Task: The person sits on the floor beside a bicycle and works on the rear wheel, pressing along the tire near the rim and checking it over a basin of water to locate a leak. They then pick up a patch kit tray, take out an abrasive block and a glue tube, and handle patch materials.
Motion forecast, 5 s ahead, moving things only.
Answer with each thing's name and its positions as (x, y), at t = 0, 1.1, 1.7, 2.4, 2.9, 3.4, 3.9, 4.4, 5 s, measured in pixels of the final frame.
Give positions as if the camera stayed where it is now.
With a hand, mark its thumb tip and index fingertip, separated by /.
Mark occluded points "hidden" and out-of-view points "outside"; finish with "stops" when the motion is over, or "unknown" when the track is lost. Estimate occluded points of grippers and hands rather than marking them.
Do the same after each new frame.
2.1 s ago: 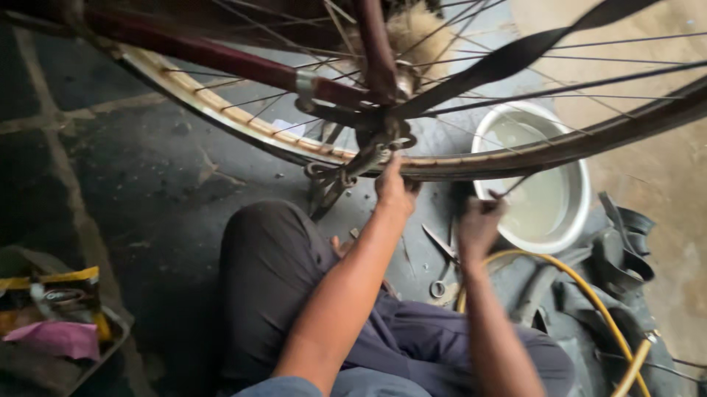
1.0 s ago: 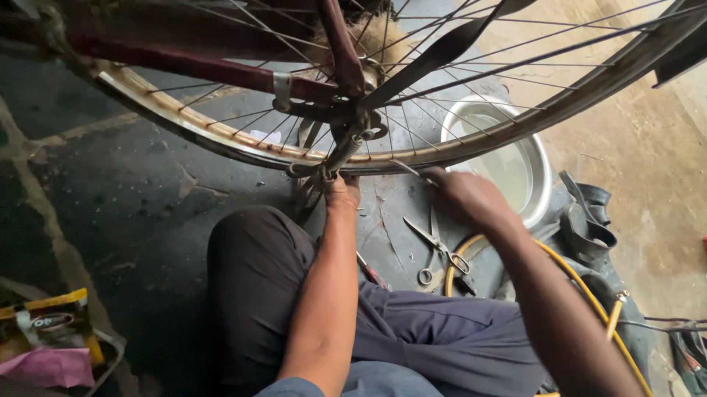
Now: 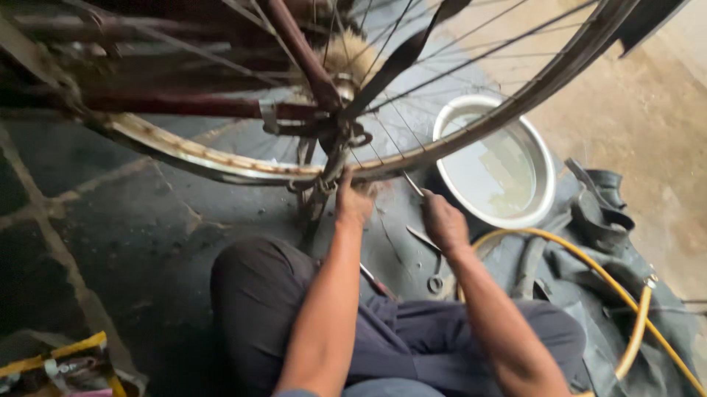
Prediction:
red-handled screwdriver: (426, 198) (488, 186) (419, 169) (394, 208) (495, 176) (441, 216) hidden hidden (410, 204)
bicycle rear wheel: (342, 86) (348, 89) (351, 87) (355, 96) (332, 105) (338, 102) (349, 90) (360, 99) (347, 103)
left hand: (340, 162)/(351, 157) (348, 159)/(344, 151) (331, 163)/(336, 150) (356, 170)/(353, 157) (360, 166)/(376, 165) (355, 162)/(360, 161) (327, 161)/(337, 149) (328, 166)/(336, 153) (345, 164)/(354, 154)
right hand: (421, 200)/(419, 183) (485, 201)/(484, 183) (426, 170)/(425, 172) (388, 233)/(397, 204) (487, 174)/(479, 158) (437, 222)/(436, 206) (411, 162)/(411, 165) (396, 177)/(399, 181) (412, 224)/(410, 193)

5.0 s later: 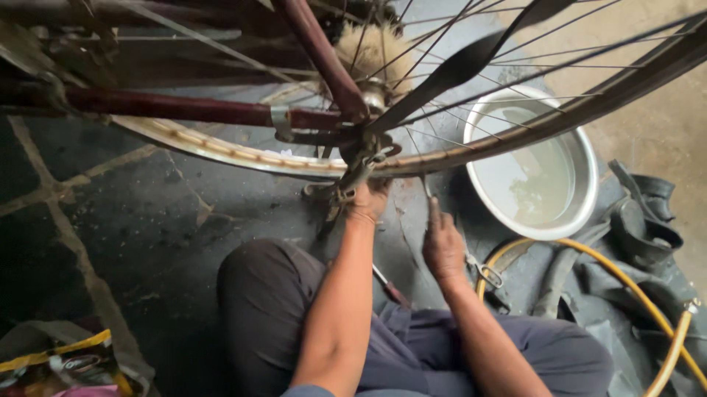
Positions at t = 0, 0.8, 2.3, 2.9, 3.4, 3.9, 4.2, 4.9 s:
red-handled screwdriver: (432, 205) (442, 209) (515, 197) (451, 288) (443, 281) (444, 282) (447, 282) (448, 267)
bicycle rear wheel: (372, 93) (364, 74) (330, 84) (300, 69) stops
left hand: (365, 157)/(376, 146) (384, 154)/(384, 153) (407, 160)/(420, 166) (354, 201)/(357, 196) (367, 200)/(367, 197) (380, 211)/(381, 203) (412, 216)/(418, 208) (47, 389)/outside
right hand: (433, 226)/(434, 193) (444, 221)/(441, 204) (514, 215)/(509, 194) (430, 269)/(437, 261) (416, 267)/(418, 254) (422, 260)/(422, 246) (420, 257)/(422, 243) (422, 247)/(422, 235)

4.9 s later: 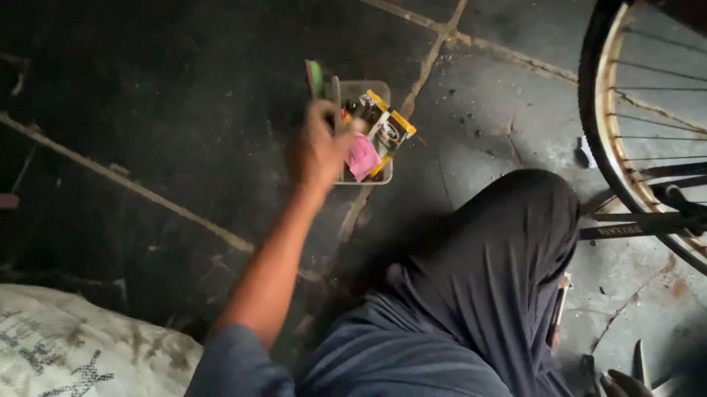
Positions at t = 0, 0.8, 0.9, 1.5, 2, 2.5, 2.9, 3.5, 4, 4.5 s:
red-handled screwdriver: outside (607, 394) (607, 393) outside stops
clear plastic parts tray: (360, 135) (364, 151) (366, 156) (360, 164) (368, 166) (380, 173) outside outside outside outside
green-backed sandpaper strip: (316, 88) (338, 120) (336, 123) (334, 125) (352, 129) (381, 100) outside outside outside outside
flat grey abrasive block: (337, 105) (362, 144) (361, 151) (354, 154) (366, 154) (375, 160) outside outside outside outside
yellow and black foil packet: (386, 127) (402, 136) (400, 146) (389, 145) (404, 145) (431, 184) outside outside outside outside
pink paper slip: (362, 157) (382, 170) (382, 177) (375, 176) (386, 178) (396, 205) outside outside outside outside
left hand: (357, 133)/(337, 126) (330, 169)/(332, 166) (335, 170)/(334, 167) (330, 170)/(336, 163) (336, 166)/(342, 154) (313, 160)/(317, 128) (601, 396)/outside outside outside outside
right hand: (591, 357)/(598, 351) (591, 377)/(600, 370) (601, 365)/(611, 358) (393, 173)/(393, 170) (397, 167)/(394, 157) (437, 256)/(447, 224) outside outside outside outside

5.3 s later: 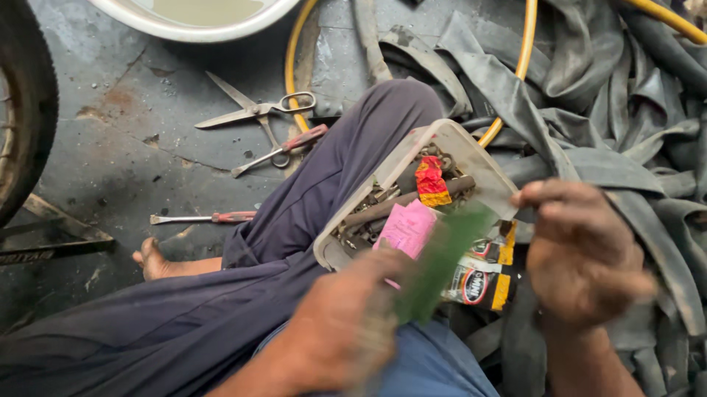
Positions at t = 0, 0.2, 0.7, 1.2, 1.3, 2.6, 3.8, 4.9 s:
green-backed sandpaper strip: (440, 265) (225, 233) (257, 255) (256, 248) (256, 248) (270, 245) (268, 243) (272, 248)
flat grey abrasive block: (378, 331) (225, 278) (268, 287) (270, 283) (270, 283) (273, 276) stops
yellow and black foil packet: (481, 270) (447, 274) (384, 291) (449, 183) (447, 183) (481, 170) (487, 180) (487, 180)
pink paper slip: (405, 232) (405, 232) (405, 232) (459, 145) (455, 144) (483, 130) (499, 129) (499, 129)
rusty flat metal file: (403, 201) (403, 201) (403, 201) (403, 201) (403, 201) (403, 201) (349, 220) hidden
left hand: (378, 322)/(383, 272) (253, 304)/(268, 237) (259, 308)/(285, 251) (261, 302)/(286, 244) (261, 301)/(286, 244) (266, 301)/(307, 238) (267, 300)/(302, 230) (271, 302)/(302, 244)
right hand: (583, 258)/(545, 216) (435, 281)/(446, 212) (409, 336)/(389, 318) (472, 194)/(469, 177) (471, 197)/(467, 178) (431, 231)/(445, 224) (389, 257)/(371, 203) (413, 293)/(405, 239)

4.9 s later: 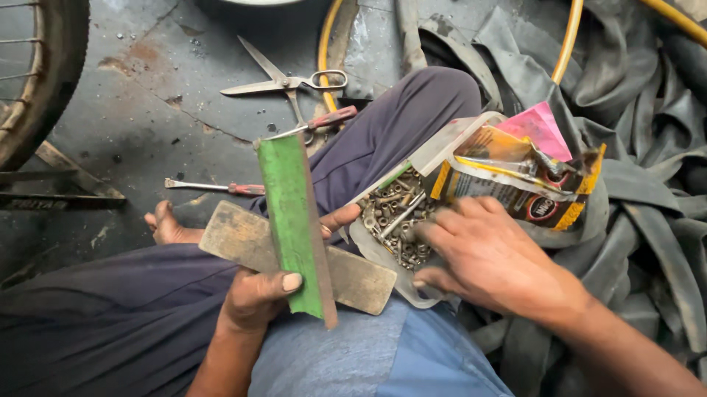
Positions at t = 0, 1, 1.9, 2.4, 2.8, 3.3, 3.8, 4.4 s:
clear plastic parts tray: (442, 204) (442, 204) (458, 190) (443, 194) stops
green-backed sandpaper strip: (296, 227) (357, 263) (322, 241) (289, 246) (302, 244) (308, 234) (309, 235) (311, 240)
flat grey abrasive block: (298, 258) (294, 271) (282, 256) (273, 265) (284, 264) (293, 257) stops
yellow and black foil packet: (517, 180) (421, 309) (425, 288) (385, 304) (430, 280) (430, 280) (430, 280) (409, 292)
pink paper slip: (537, 130) (419, 217) (395, 246) stops
dark square rubber patch: hidden hidden (398, 244) (370, 240) (377, 234) stops
thin green tube: (469, 223) (469, 223) (469, 223) (469, 223) (450, 205) (423, 177) (420, 162) (420, 162)
left hand: (293, 281)/(325, 226) (318, 316)/(342, 270) (306, 291)/(315, 278) (289, 294)/(308, 261) (303, 294)/(324, 256) (312, 286)/(337, 242) (311, 287)/(337, 244) (312, 290)/(341, 246)
right hand: (428, 287)/(425, 232) (434, 326)/(427, 278) (454, 238)/(481, 185) (382, 314)/(370, 254) (454, 263)/(448, 221) (475, 234)/(441, 199) (490, 222)/(481, 200) (435, 332)/(394, 273)

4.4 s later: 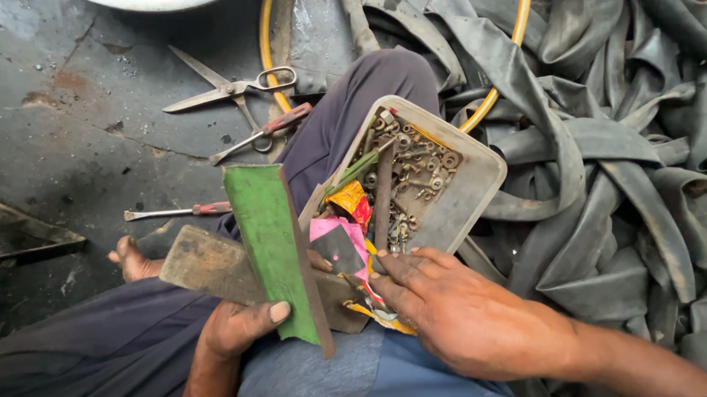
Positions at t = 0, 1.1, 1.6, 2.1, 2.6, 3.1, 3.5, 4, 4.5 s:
green-backed sandpaper strip: (277, 256) (308, 269) (294, 265) (289, 262) (284, 256) (277, 260) (280, 260) (289, 254) (289, 248)
yellow and black foil packet: (381, 300) (403, 297) stops
rusty flat metal file: (384, 193) (384, 193) (392, 216) (389, 242) stops
small dark-tipped metal rod: (417, 205) (417, 205) (417, 205) (417, 205) (401, 238) (460, 165) (404, 218) stops
left hand: (283, 310)/(314, 254) (317, 326)/(348, 278) (313, 330)/(345, 277) (311, 324)/(342, 269) (306, 318)/(338, 275) (301, 321)/(333, 276) (305, 320)/(337, 274) (304, 313)/(339, 269) (304, 305)/(337, 263)
right hand: (420, 327)/(371, 275) (447, 291)/(409, 254) (418, 207)/(397, 183) (456, 257)/(458, 236) (437, 228)/(422, 212) (486, 181)/(507, 176) (429, 203)/(432, 193) (405, 179)/(412, 171) (453, 169)/(451, 165)

